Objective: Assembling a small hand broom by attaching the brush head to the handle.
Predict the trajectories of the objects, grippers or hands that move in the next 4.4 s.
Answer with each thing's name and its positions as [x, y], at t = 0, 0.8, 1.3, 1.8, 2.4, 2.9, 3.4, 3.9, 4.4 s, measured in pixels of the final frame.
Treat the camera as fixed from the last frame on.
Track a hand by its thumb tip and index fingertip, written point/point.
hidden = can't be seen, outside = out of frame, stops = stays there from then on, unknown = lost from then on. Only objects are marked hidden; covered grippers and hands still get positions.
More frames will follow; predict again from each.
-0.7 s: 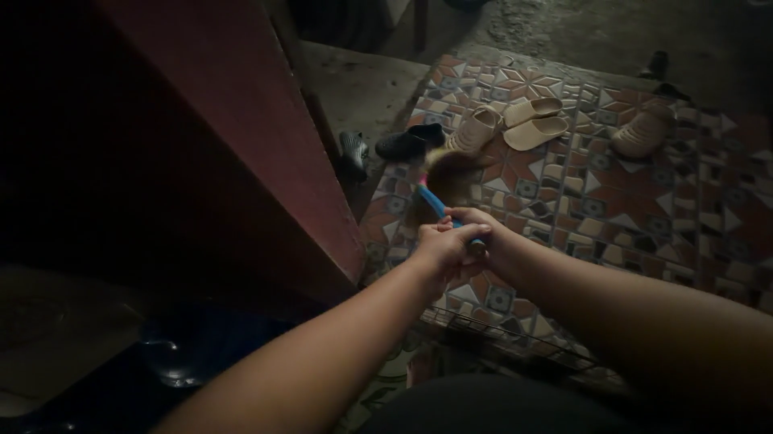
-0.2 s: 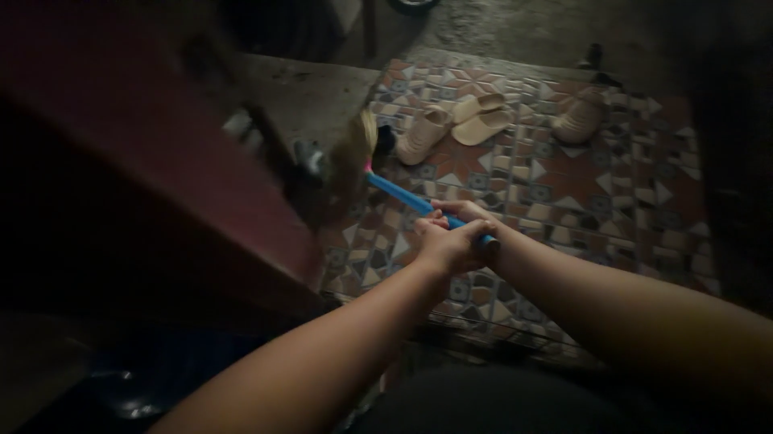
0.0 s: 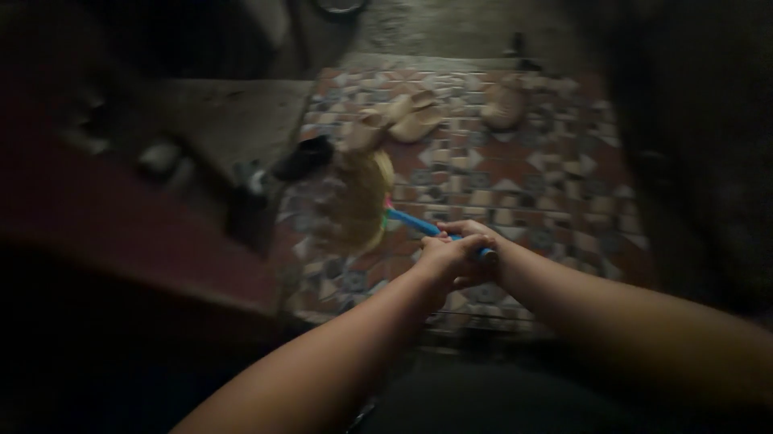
straw broom with blue handle: [401, 217] [731, 236] [524, 225] [296, 203] [365, 226] [394, 281] [335, 294] [317, 276] [270, 328]
left hand: [486, 236]/[451, 236] [723, 271]/[711, 286] [554, 252]/[550, 257] [372, 243]/[348, 231] [395, 313]/[394, 294] [407, 330]/[414, 278] [267, 289]/[278, 288] [130, 356]/[172, 344] outside
right hand: [437, 213]/[439, 225] [662, 251]/[657, 260] [514, 241]/[506, 251] [345, 223]/[346, 241] [405, 288]/[414, 266] [387, 316]/[380, 304] [344, 314]/[329, 265] [343, 272]/[357, 254] [290, 336]/[276, 319]

